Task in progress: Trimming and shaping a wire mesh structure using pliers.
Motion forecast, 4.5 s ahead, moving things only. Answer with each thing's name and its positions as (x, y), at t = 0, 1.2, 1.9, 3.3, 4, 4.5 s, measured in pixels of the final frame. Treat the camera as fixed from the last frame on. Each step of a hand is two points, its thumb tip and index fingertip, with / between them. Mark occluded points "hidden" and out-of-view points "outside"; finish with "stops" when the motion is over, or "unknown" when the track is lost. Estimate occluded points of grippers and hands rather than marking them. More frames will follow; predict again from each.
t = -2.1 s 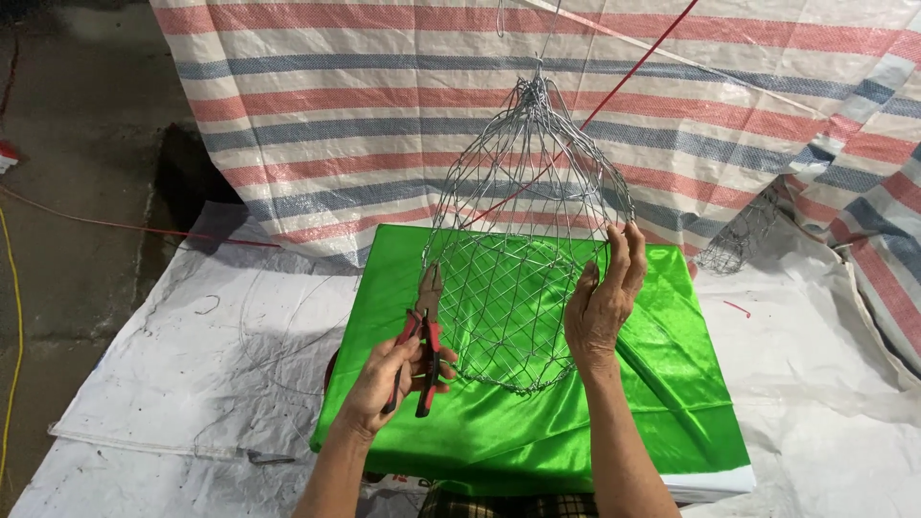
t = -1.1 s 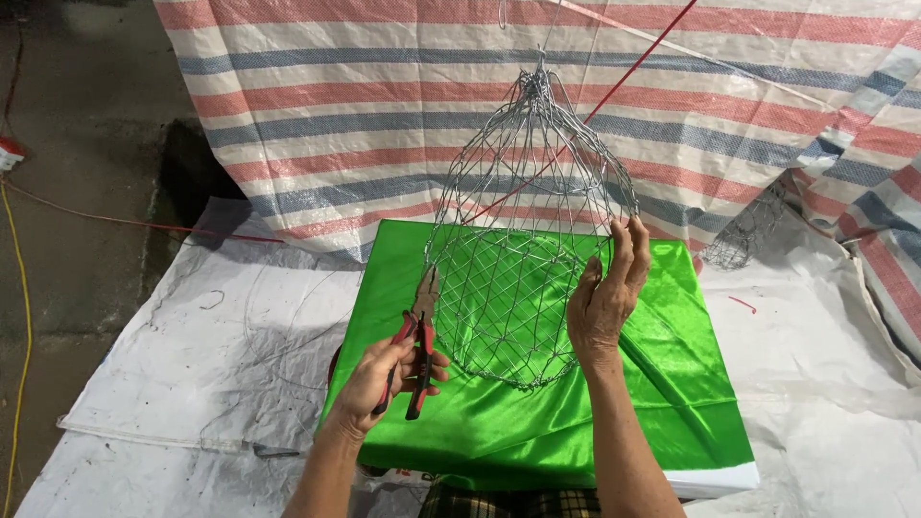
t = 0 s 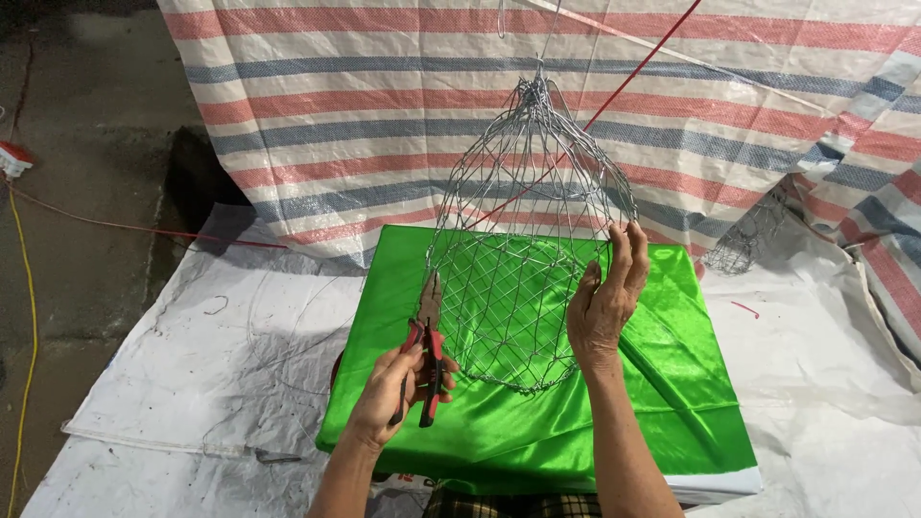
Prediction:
red and black pliers: (424, 328) (446, 291) (448, 317) (469, 331) (475, 325) (486, 397)
left hand: (417, 348)/(442, 339) (433, 312)/(468, 301) (433, 336)/(471, 327) (454, 353)/(492, 345) (463, 348)/(495, 340) (471, 415)/(507, 412)

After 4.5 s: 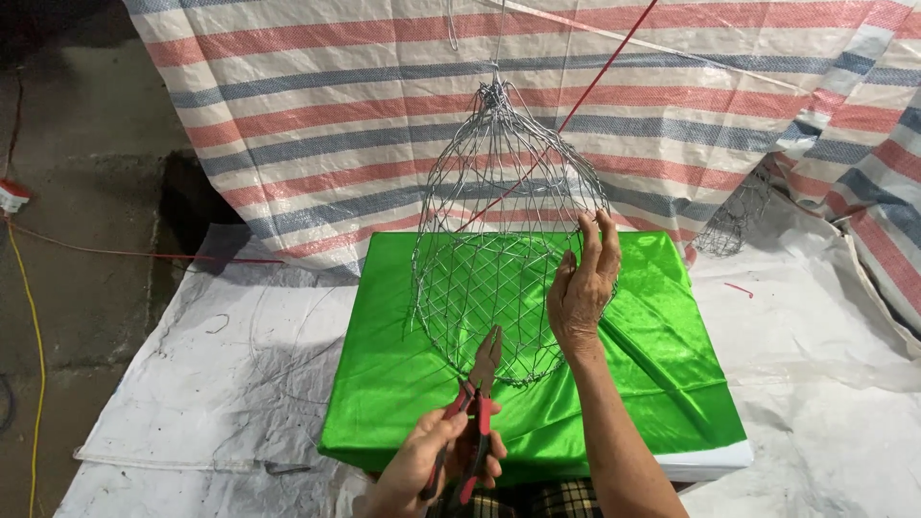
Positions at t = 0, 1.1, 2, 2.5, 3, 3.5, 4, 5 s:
red and black pliers: (476, 396) (383, 231) (362, 215) (388, 277) (404, 289) (403, 324) (479, 367) (476, 353)
wire mesh cage with hook: (504, 237) (493, 256) (487, 224) (497, 245) (487, 263) (484, 262) (488, 261) (497, 262)
left hand: (462, 415)/(498, 409) (389, 254)/(391, 245) (370, 227)/(377, 206) (416, 287)/(407, 270) (428, 307)/(425, 288) (420, 348)/(431, 326) (478, 403)/(508, 381) (467, 378)/(503, 365)
right hand: (573, 254)/(583, 214) (559, 276)/(583, 242) (591, 240)/(597, 209) (591, 199)/(595, 189) (569, 217)/(581, 190) (555, 204)/(571, 160) (501, 203)/(529, 148) (510, 202)/(534, 151)

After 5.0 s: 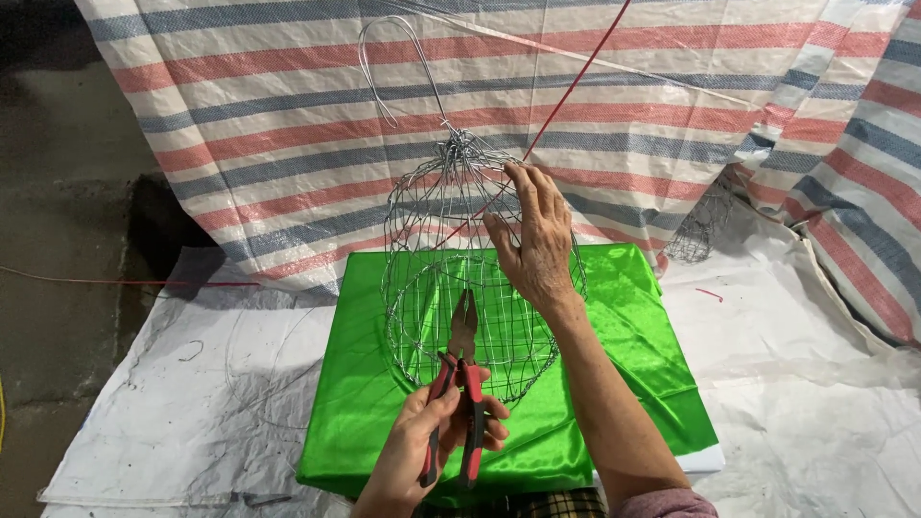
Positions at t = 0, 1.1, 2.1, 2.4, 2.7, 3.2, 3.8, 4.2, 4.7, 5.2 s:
red and black pliers: (459, 364) (457, 361) (457, 359) (457, 366) (449, 351) (456, 343) (451, 338) (452, 339) (451, 347) (452, 361)
left hand: (451, 389)/(486, 374) (451, 385)/(485, 372) (453, 387)/(481, 378) (449, 396)/(485, 377) (439, 374)/(477, 361) (439, 362)/(481, 353) (439, 353)/(476, 350) (444, 357)/(477, 352) (442, 369)/(477, 361) (436, 383)/(475, 381)

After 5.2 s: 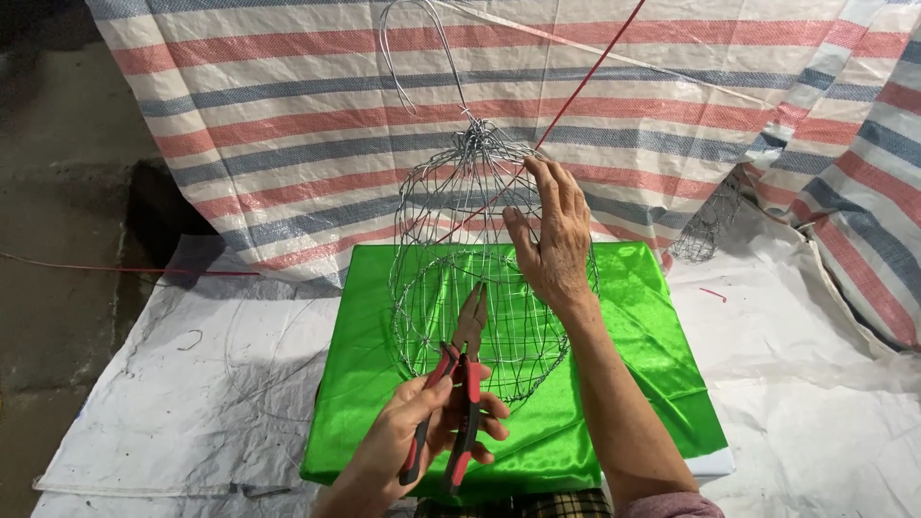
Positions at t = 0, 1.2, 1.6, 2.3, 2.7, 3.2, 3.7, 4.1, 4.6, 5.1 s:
red and black pliers: (462, 357) (464, 357) (462, 351) (459, 353) (460, 353) (462, 357) (466, 364) (483, 350) stops
left hand: (446, 379)/(485, 377) (448, 371)/(494, 365) (448, 369)/(490, 364) (451, 378)/(482, 367) (449, 374)/(485, 367) (453, 381)/(486, 371) (452, 386)/(494, 378) (468, 374)/(507, 364) (474, 370)/(509, 363) (476, 375)/(508, 364)

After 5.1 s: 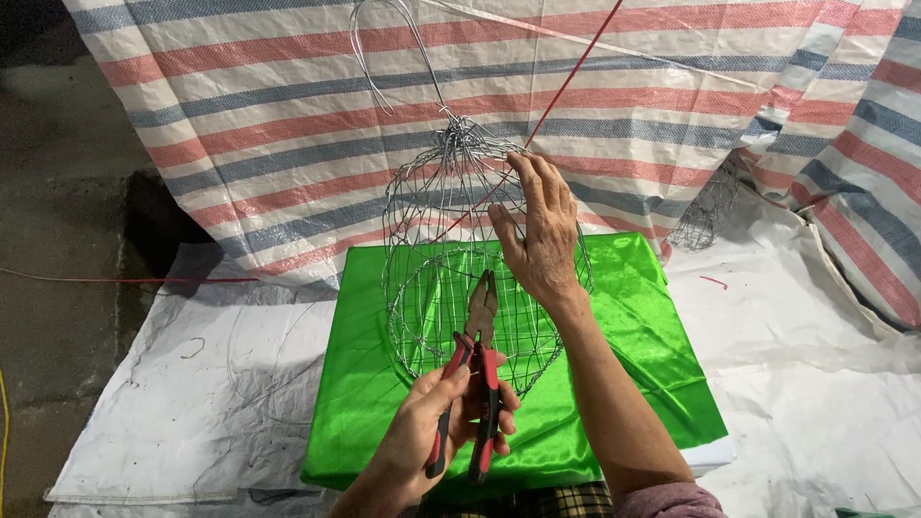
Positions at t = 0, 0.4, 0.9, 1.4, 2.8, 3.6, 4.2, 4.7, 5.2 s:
red and black pliers: (476, 345) (475, 320) (485, 316) (486, 314) (489, 329) (448, 347) (423, 328) (406, 325) (408, 328)
left hand: (465, 374)/(499, 363) (464, 344)/(503, 332) (472, 336)/(515, 325) (479, 335)/(512, 325) (490, 357)/(515, 339) (439, 372)/(477, 357) (406, 352)/(446, 338) (382, 337)/(432, 344) (387, 348)/(423, 342)

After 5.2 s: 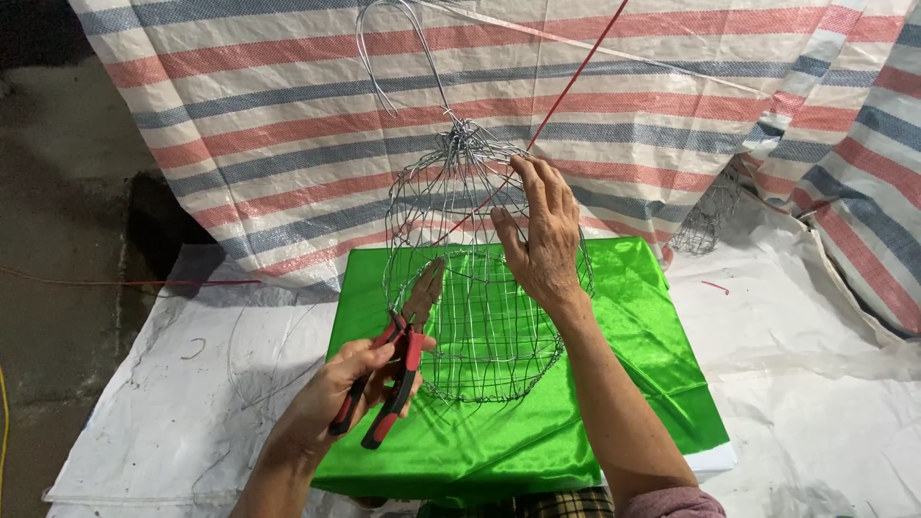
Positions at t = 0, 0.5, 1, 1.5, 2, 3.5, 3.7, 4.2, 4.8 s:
left hand: (388, 349)/(424, 344) (398, 357)/(417, 342) (402, 369)/(417, 360) (405, 363)/(417, 358) (407, 358)/(428, 350) (402, 362)/(391, 330) (402, 367)/(394, 333) (425, 370)/(426, 363) (411, 364)/(400, 330)

